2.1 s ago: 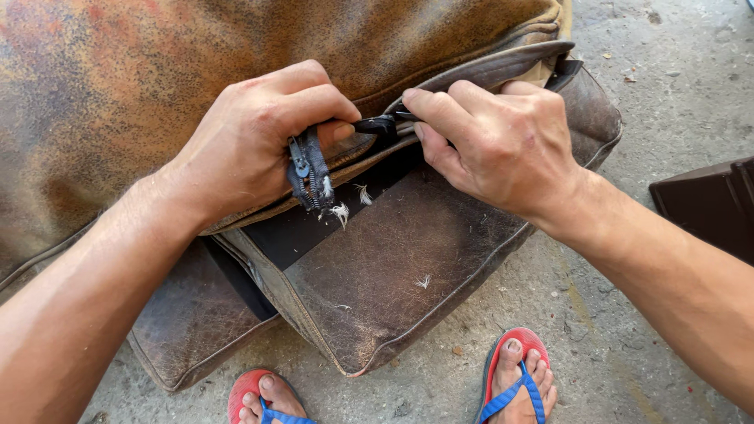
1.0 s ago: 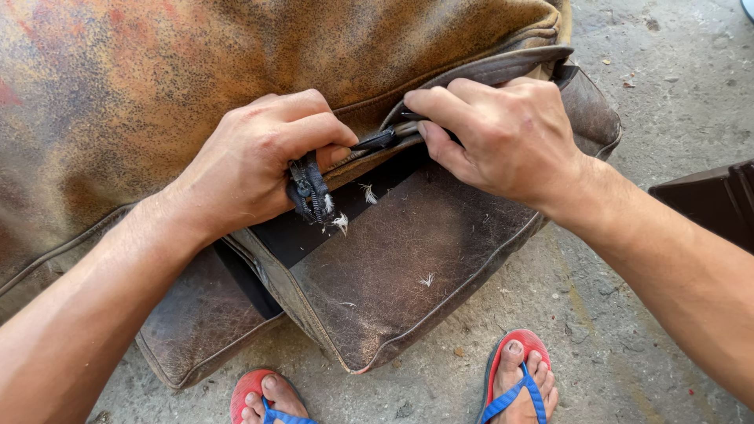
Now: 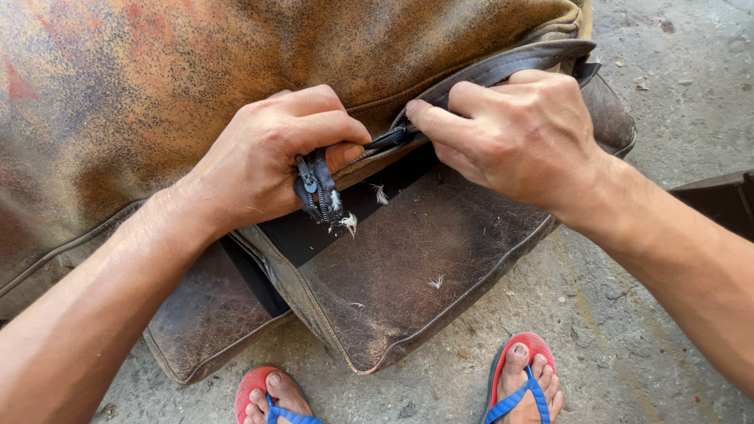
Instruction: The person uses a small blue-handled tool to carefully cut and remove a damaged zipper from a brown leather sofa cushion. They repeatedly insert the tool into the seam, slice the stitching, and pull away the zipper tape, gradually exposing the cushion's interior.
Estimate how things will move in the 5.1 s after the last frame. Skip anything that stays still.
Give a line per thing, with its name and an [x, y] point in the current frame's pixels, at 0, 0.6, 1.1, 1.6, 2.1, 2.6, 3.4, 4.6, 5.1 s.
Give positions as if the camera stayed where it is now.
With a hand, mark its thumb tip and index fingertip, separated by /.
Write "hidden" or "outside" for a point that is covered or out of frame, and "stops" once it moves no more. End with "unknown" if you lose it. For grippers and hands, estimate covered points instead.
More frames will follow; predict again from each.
blue-handled thread snips: hidden hidden [455, 134] [479, 136] [506, 138] [463, 144] [467, 147] [464, 149] [458, 148]
black zipper strip: [318, 180] [339, 215] [359, 223] [411, 173] [401, 182] [403, 174] [389, 174] stops
left hand: [354, 159]/[360, 142] [362, 199]/[368, 177] [347, 202]/[395, 150] [420, 139]/[435, 125] [396, 149]/[401, 144] [389, 154]/[411, 134] [373, 156]/[410, 136] [379, 158]/[409, 139] [380, 156]/[411, 136]
right hand: [437, 140]/[418, 113] [431, 142]/[418, 117] [430, 134]/[426, 115] [475, 102]/[455, 87] [472, 155]/[473, 132] [473, 153]/[454, 128] [438, 150]/[448, 134] [436, 155]/[447, 137] [432, 159]/[443, 136]

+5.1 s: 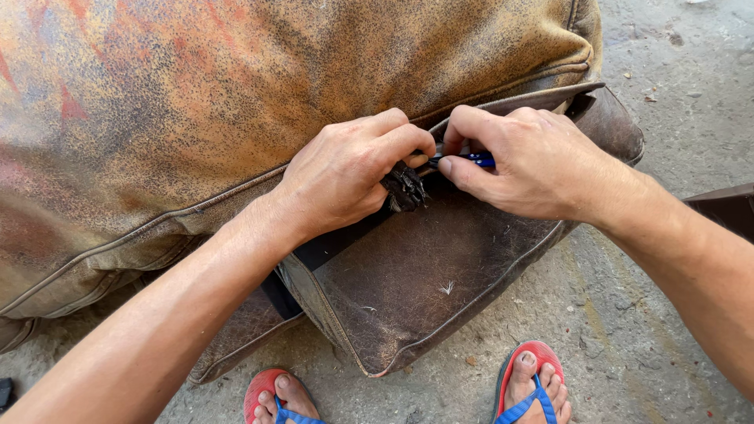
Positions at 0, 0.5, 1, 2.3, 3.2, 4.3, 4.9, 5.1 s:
blue-handled thread snips: [470, 159] [470, 161] [466, 167] [465, 195] [459, 148] [465, 145] [466, 150] [458, 152]
black zipper strip: [404, 186] [406, 189] [403, 184] [396, 153] [382, 131] [380, 127] stops
large worn tan leather cushion: [252, 101] [256, 99] [257, 101] [255, 90] [234, 105] stops
left hand: [394, 166]/[425, 147] [396, 172]/[423, 155] [402, 165]/[424, 142] [423, 117]/[427, 134] [413, 103]/[422, 123] [412, 103]/[424, 121] [407, 96]/[421, 114] [411, 96]/[423, 115]
right hand: [445, 169]/[456, 147] [445, 173]/[455, 152] [446, 176]/[454, 157] [443, 210]/[427, 164] [430, 165]/[438, 140] [434, 163]/[443, 140] [432, 165]/[440, 144] [428, 169]/[437, 145]

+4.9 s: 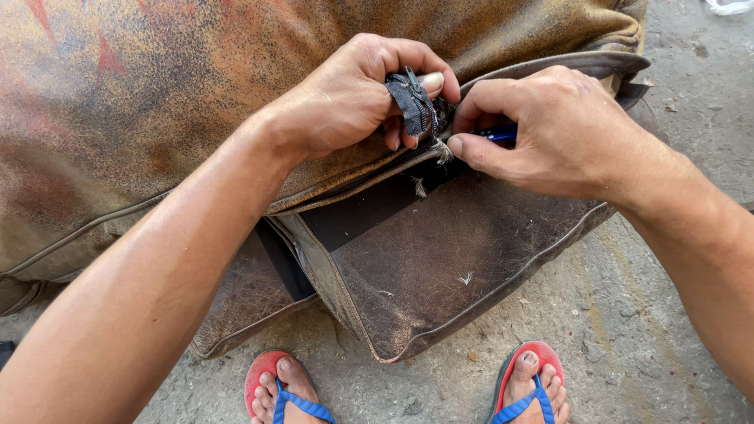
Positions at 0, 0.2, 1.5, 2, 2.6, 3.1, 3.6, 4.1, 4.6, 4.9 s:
blue-handled thread snips: [495, 137] [486, 139] [473, 149] [472, 151] [463, 163] [455, 168] [453, 171] [449, 175] stops
black zipper strip: [412, 105] [415, 103] [415, 102] [415, 95] [416, 96] [420, 95] [419, 96] [422, 96] [421, 95] [417, 90]
right hand: [460, 150]/[468, 130] [454, 153]/[465, 131] [440, 163]/[467, 143] [438, 163]/[470, 143] [433, 174]/[458, 151] [427, 178]/[437, 152] [423, 181]/[437, 161] [418, 182]/[435, 162] stops

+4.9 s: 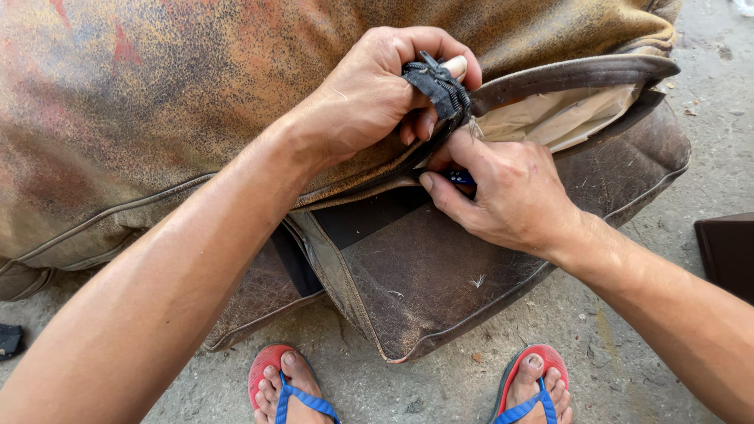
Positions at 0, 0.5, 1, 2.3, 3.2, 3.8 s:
blue-handled thread snips: [459, 179] [450, 182] [448, 185] [446, 190] [533, 121] [541, 94]
black zipper strip: [438, 90] [434, 91] [435, 93] [445, 87] [578, 3] [590, 28]
large worn tan leather cushion: [280, 73] [278, 71] [285, 70] [291, 68] [290, 54] [263, 62]
left hand: [465, 65]/[472, 86] [462, 67]/[469, 89] [462, 65]/[471, 88] [469, 59]/[477, 82] [629, 1]/outside [392, 182]/[361, 163]
right hand: [428, 181]/[451, 164] [420, 187]/[436, 171] [417, 185]/[437, 172] [416, 190]/[434, 175] [475, 123]/[497, 131] [503, 78]/[510, 115]

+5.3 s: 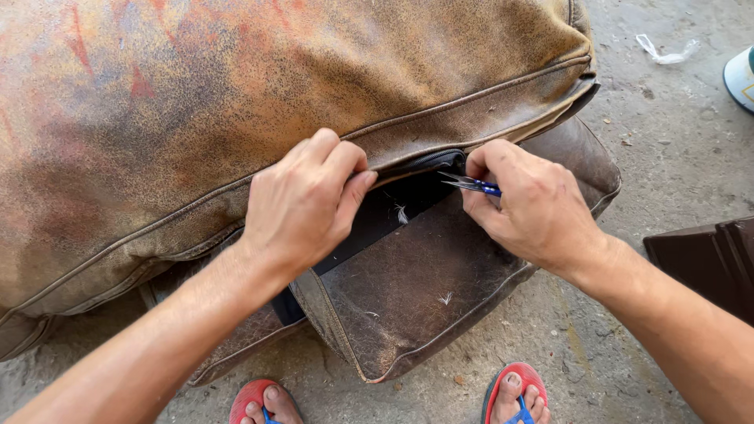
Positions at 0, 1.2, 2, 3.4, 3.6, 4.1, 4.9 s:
blue-handled thread snips: [478, 185] [488, 162] [515, 161] [507, 168] [502, 167] [498, 171] [497, 174]
black zipper strip: [442, 160] [436, 252] [479, 223] [486, 222] [485, 223] [470, 232] [467, 234]
large worn tan leather cushion: [259, 108] [283, 108] [291, 111] stops
left hand: [373, 176]/[355, 172] [462, 156]/[462, 178] [452, 168]/[461, 204] [454, 179]/[445, 226] [453, 180]/[442, 225] [452, 186]/[435, 223] [450, 188]/[433, 222]
right hand: [465, 192]/[478, 174] [505, 163]/[499, 162] [484, 156]/[492, 161] [477, 162]/[488, 159] [473, 160]/[486, 161] [467, 164]/[481, 165] [467, 164]/[477, 166]

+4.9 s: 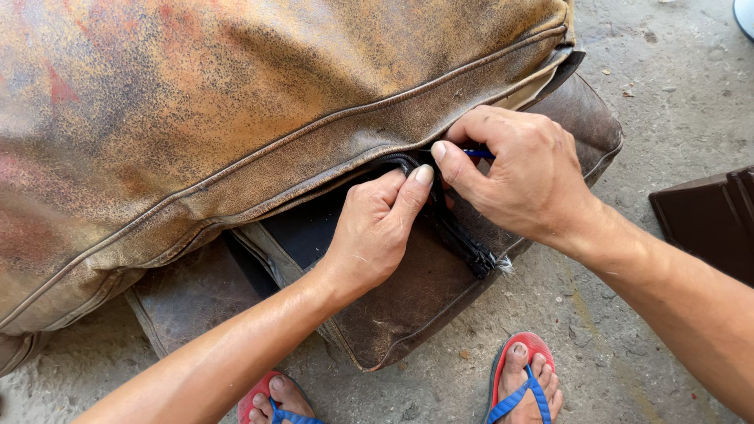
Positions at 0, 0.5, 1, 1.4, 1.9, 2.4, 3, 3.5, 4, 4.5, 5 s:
blue-handled thread snips: [474, 153] [466, 152] [462, 156] [460, 162] [456, 162] [451, 163] [459, 172] [392, 98] [406, 100] [410, 90] [406, 119]
black zipper strip: [445, 221] [439, 226] [431, 233] [420, 242] [414, 248] [410, 253] [372, 262] [355, 184] [362, 156] [373, 123] [355, 122]
large worn tan leather cushion: [239, 110] [240, 109] [241, 107] [237, 111] [234, 112] [234, 112] [236, 109] [235, 105] [232, 109] [232, 106] [212, 107]
left hand: [425, 173]/[411, 210] [423, 181]/[426, 207] [422, 192]/[399, 226] [413, 206]/[392, 241] [406, 212]/[392, 244] [401, 219]/[399, 242] [381, 221]/[380, 254] [354, 196]/[353, 223] [370, 178]/[335, 182] [353, 159]/[365, 133] [334, 121]/[340, 104]
right hand: [440, 146]/[452, 146] [432, 147]/[447, 144] [428, 151]/[445, 151] [428, 157]/[446, 153] [423, 157]/[439, 154] [415, 159]/[434, 158] [420, 178]/[433, 157] [380, 110]/[397, 94] [383, 117]/[400, 105] [379, 112]/[394, 93] [378, 134]/[378, 100]

